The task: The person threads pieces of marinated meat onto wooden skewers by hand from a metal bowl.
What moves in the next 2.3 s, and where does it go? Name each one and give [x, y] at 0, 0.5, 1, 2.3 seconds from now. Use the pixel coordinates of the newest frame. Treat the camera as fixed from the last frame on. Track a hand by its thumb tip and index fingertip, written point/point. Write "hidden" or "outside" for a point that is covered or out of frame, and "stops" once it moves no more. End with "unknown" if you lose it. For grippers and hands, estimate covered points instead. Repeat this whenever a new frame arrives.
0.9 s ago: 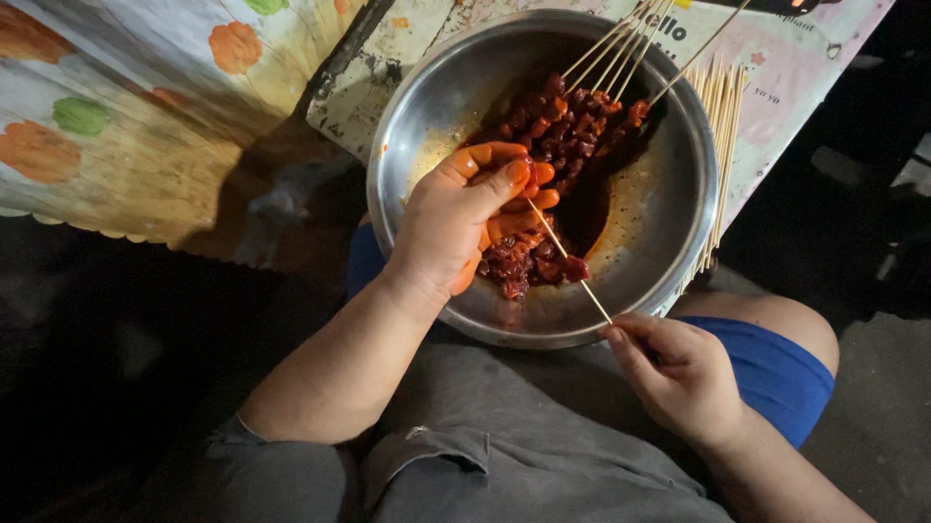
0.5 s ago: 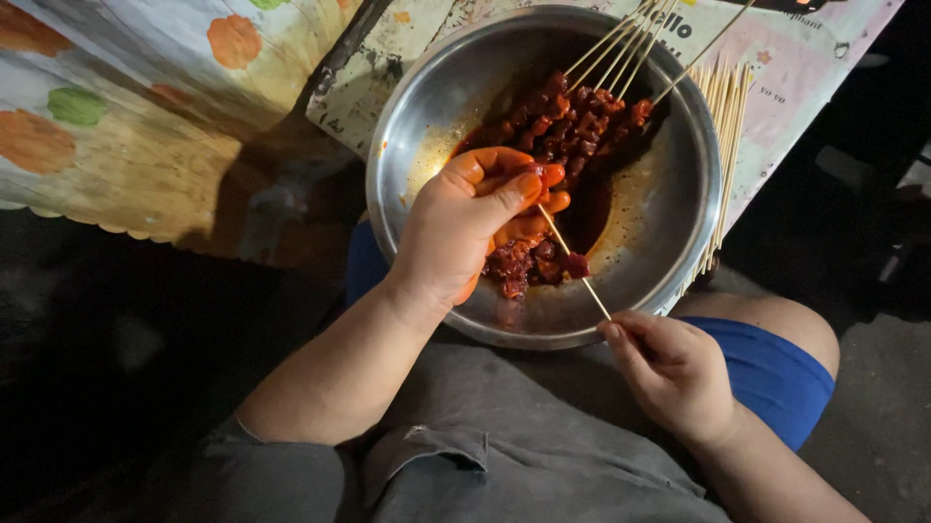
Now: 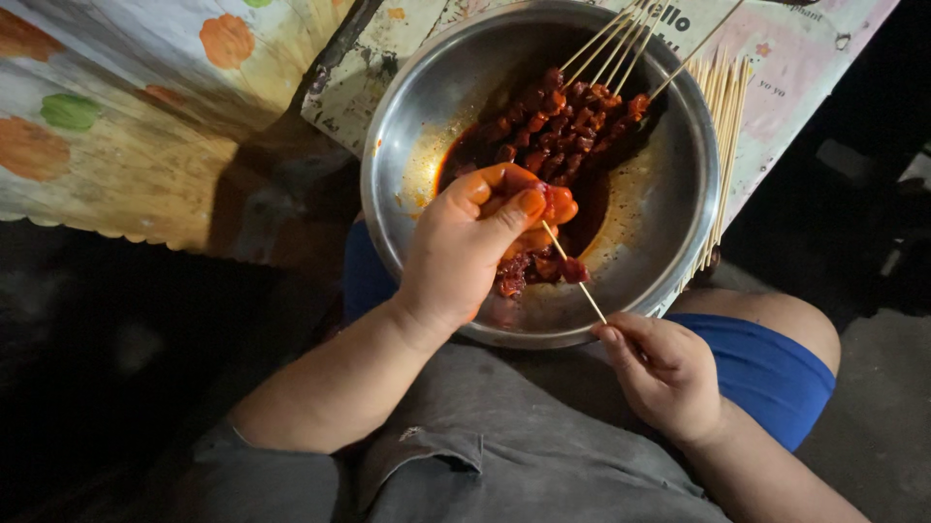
wooden skewer with meat: [573, 269] [574, 272] [574, 252] [580, 241]
piece of marinated meat: [544, 199] [551, 211] [572, 236] [577, 218]
left hand: [526, 193]/[542, 188] [542, 209]/[560, 208] [574, 235]/[584, 227] [567, 240]/[581, 196]

